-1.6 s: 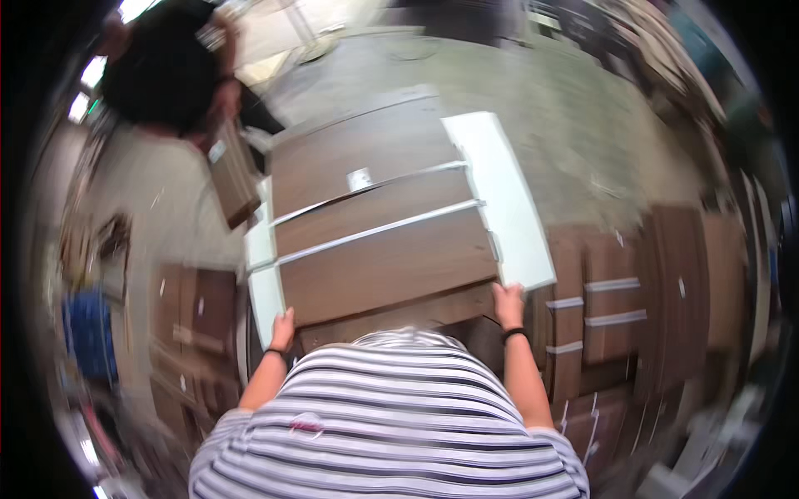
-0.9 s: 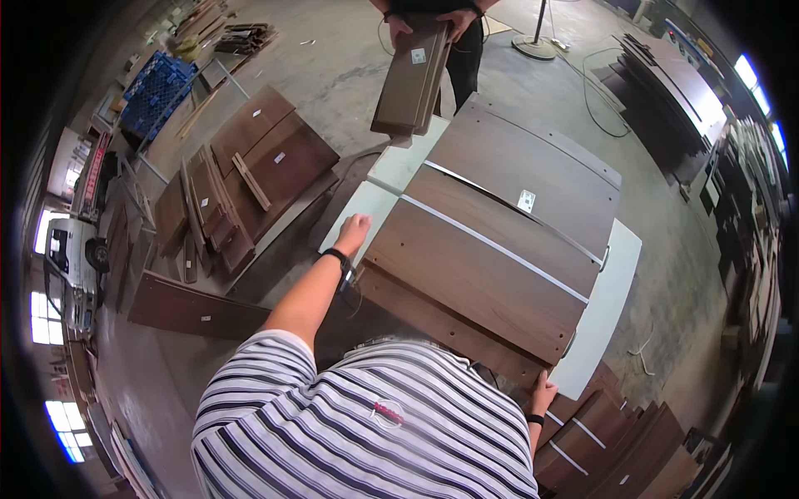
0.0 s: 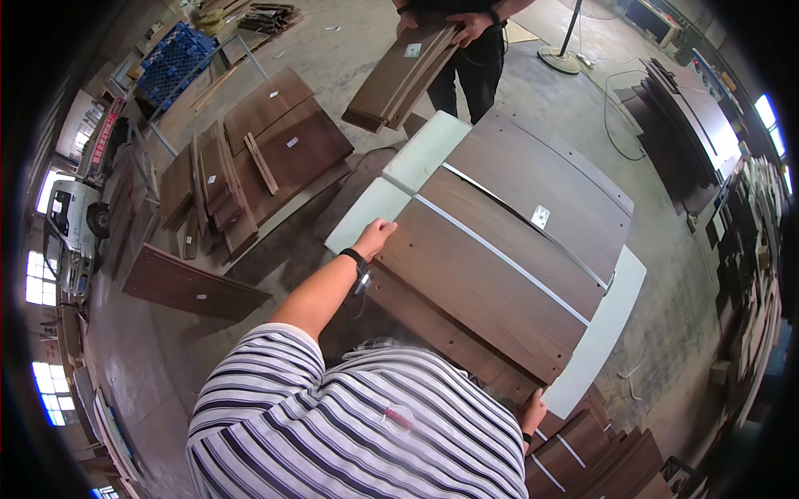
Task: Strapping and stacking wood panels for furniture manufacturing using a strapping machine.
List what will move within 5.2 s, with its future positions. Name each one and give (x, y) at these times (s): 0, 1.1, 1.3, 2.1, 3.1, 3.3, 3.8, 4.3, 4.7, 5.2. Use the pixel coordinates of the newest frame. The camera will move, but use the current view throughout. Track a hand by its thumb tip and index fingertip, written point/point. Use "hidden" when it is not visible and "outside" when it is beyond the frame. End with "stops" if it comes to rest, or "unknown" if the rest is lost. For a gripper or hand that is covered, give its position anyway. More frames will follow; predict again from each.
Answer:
wide brown panel bundle with two straps: (509, 249) (520, 351) (524, 349) (533, 418) outside outside outside (610, 491) stops
left hand: (394, 222)/(392, 227) (411, 318)/(405, 325) (413, 310)/(418, 321) (460, 356)/(454, 351) (566, 442)/(547, 443) (547, 433)/(535, 427) (628, 451)/(631, 438) (507, 483)/(500, 476) (468, 438)/(462, 434) (443, 322)/(447, 329)
right hand: (541, 385)/(531, 390) (522, 489)/(511, 480) (529, 480)/(515, 468) (533, 479)/(519, 474) outside outside outside (462, 494)/(462, 495) (500, 473)/(494, 473) (532, 397)/(532, 392)

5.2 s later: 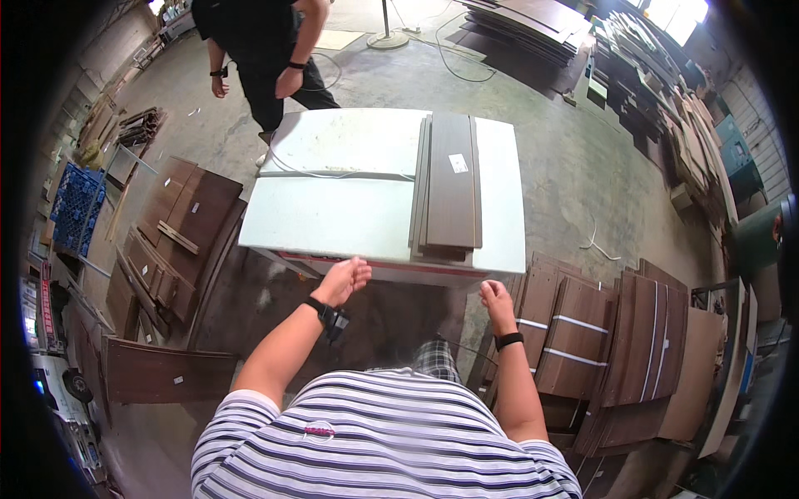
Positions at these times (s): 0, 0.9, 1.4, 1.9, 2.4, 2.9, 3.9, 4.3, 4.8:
short narrow brown panel stack: (449, 182) (452, 204) (448, 197) stops
white plastic strap: (331, 175) (331, 175) (383, 167) (386, 102) (473, 142) (460, 151) (462, 173) stops
left hand: (358, 254)/(367, 261) (427, 236)/(419, 244) (397, 138)/(405, 130) (348, 77)/(367, 58) (437, 137)/(457, 123) (422, 137)/(428, 124) (426, 261)/(421, 269) (420, 260)/(405, 271) (420, 255)/(398, 259)
right hand: (485, 281)/(484, 280) (462, 274)/(475, 268) (484, 223)/(491, 205) (539, 180)/(540, 190) (487, 164)/(482, 161) (493, 181)/(490, 175) (451, 253)/(463, 260) (455, 254)/(470, 259) (444, 258)/(461, 257)

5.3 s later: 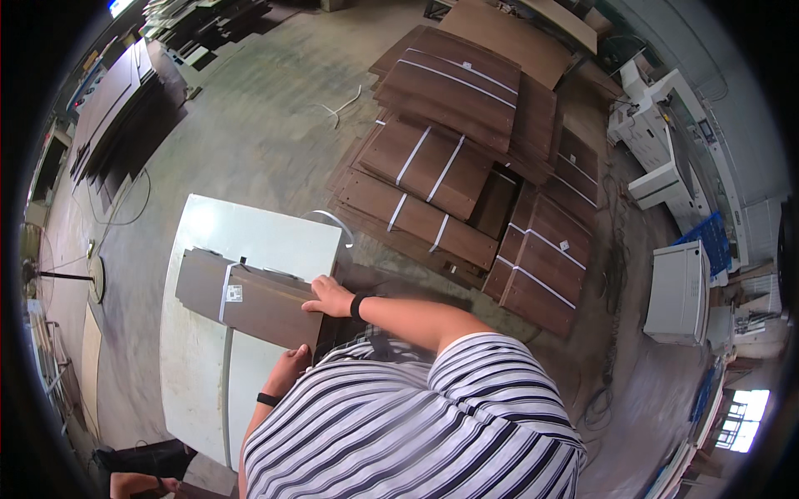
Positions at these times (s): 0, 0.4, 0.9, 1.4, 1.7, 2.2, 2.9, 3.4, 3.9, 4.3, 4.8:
short narrow brown panel stack: (250, 299) (246, 310) (244, 300) (227, 286) stops
white plastic strap: (226, 289) (226, 289) (217, 298) (206, 283) stops
white plastic strap: hidden hidden hidden (233, 411) (236, 412) (249, 433) (192, 367) (175, 359) (169, 343) (177, 355) (228, 280)
left hand: (304, 342)/(313, 359) (280, 364)/(297, 367) (257, 405)/(261, 404) (229, 386)/(232, 388) (227, 399)/(232, 403) (239, 478)/(244, 485) (177, 485)/(155, 470) (152, 498)/(137, 492) (153, 471)/(138, 459) (181, 419)/(167, 405) (259, 325)/(254, 330)
right hand: (304, 306)/(315, 288) (309, 307)/(318, 311) (315, 292)/(319, 299) (297, 276)/(309, 277) (331, 260)/(334, 261) (332, 269)/(335, 273) (224, 221)/(240, 216) (234, 188)/(248, 209) (236, 236)/(251, 247) (296, 236)/(296, 224) (314, 244)/(319, 242)

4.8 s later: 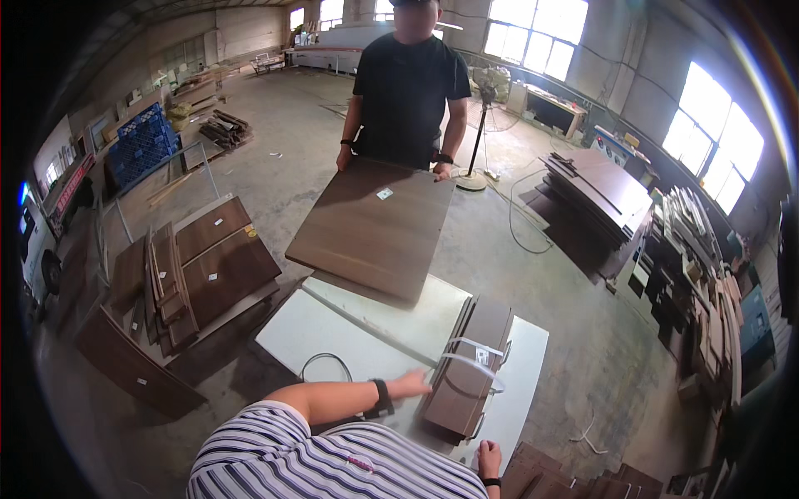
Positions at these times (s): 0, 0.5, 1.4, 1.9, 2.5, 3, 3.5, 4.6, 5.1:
short narrow brown panel stack: (471, 368) (468, 365) (469, 368) (469, 369) (475, 379) (474, 485) outside outside outside
white plastic strap: (479, 346) (475, 344) (479, 340) (479, 339) (484, 348) (487, 451) outside outside outside
white plastic strap: (474, 364) (465, 370) (466, 367) (466, 366) (477, 372) (472, 471) outside outside outside
left hand: (430, 385)/(424, 376) (427, 411)/(423, 414) (419, 405)/(411, 405) (418, 400)/(408, 406) (450, 413)/(439, 428) (440, 442)/(439, 451) outside outside outside
right hand: (484, 437)/(483, 440) (453, 442)/(461, 424) (454, 418)/(451, 429) (452, 417)/(443, 429) (483, 426)/(473, 424) outside outside outside outside

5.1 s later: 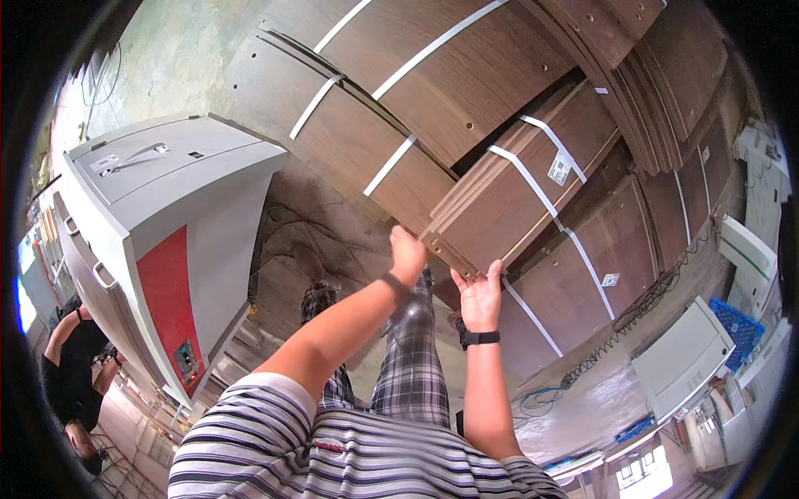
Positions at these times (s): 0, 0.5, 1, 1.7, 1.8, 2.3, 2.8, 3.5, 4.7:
short narrow brown panel stack: (524, 181) (527, 204) (531, 184) (532, 180) (535, 177) (520, 216) stops
long narrow strapped panel bundle: (350, 135) (377, 145) (362, 157) (373, 160) (374, 156) (346, 162) stops
white plastic strap: (557, 145) (565, 163) (567, 155) (575, 151) (583, 151) (585, 174) stops
white plastic strap: (529, 182) (545, 194) (537, 180) (549, 177) (556, 177) (555, 193) stops
white plastic strap: hidden hidden hidden hidden hidden hidden (165, 375) (89, 352) (94, 301)
left hand: (443, 236)/(439, 235) (471, 206)/(484, 189) (375, 218)/(355, 204) (408, 222)/(401, 215) (405, 216)/(391, 208) (376, 282)/(375, 261) (185, 360)/(189, 357) (109, 342)/(123, 339) (102, 362)/(107, 359)
right hand: (524, 273)/(503, 262) (531, 283)/(513, 267) (526, 242)/(514, 245) (535, 223)/(529, 229) (537, 223)/(531, 227) (494, 293)/(494, 294) (325, 295)/(332, 298) (122, 306)/(99, 293) (94, 179)/(101, 177)

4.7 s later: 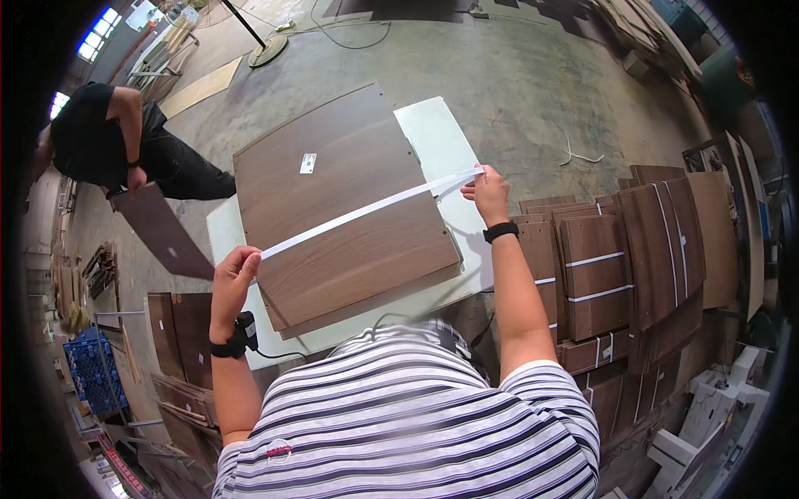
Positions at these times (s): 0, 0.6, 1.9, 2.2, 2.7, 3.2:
white plastic strap: (365, 211) (356, 215) (357, 174) (322, 183) (341, 230) (350, 234)
left hand: (258, 252)/(261, 254) (257, 259)/(260, 265) (254, 241)/(258, 248) (242, 255)/(238, 244) (277, 306)/(277, 314) (289, 301)/(285, 305)
right hand: (478, 167)/(475, 170) (458, 185)/(455, 180) (438, 192)/(440, 193) (449, 209)/(462, 203) (443, 248)/(455, 249) (450, 245)/(469, 229)

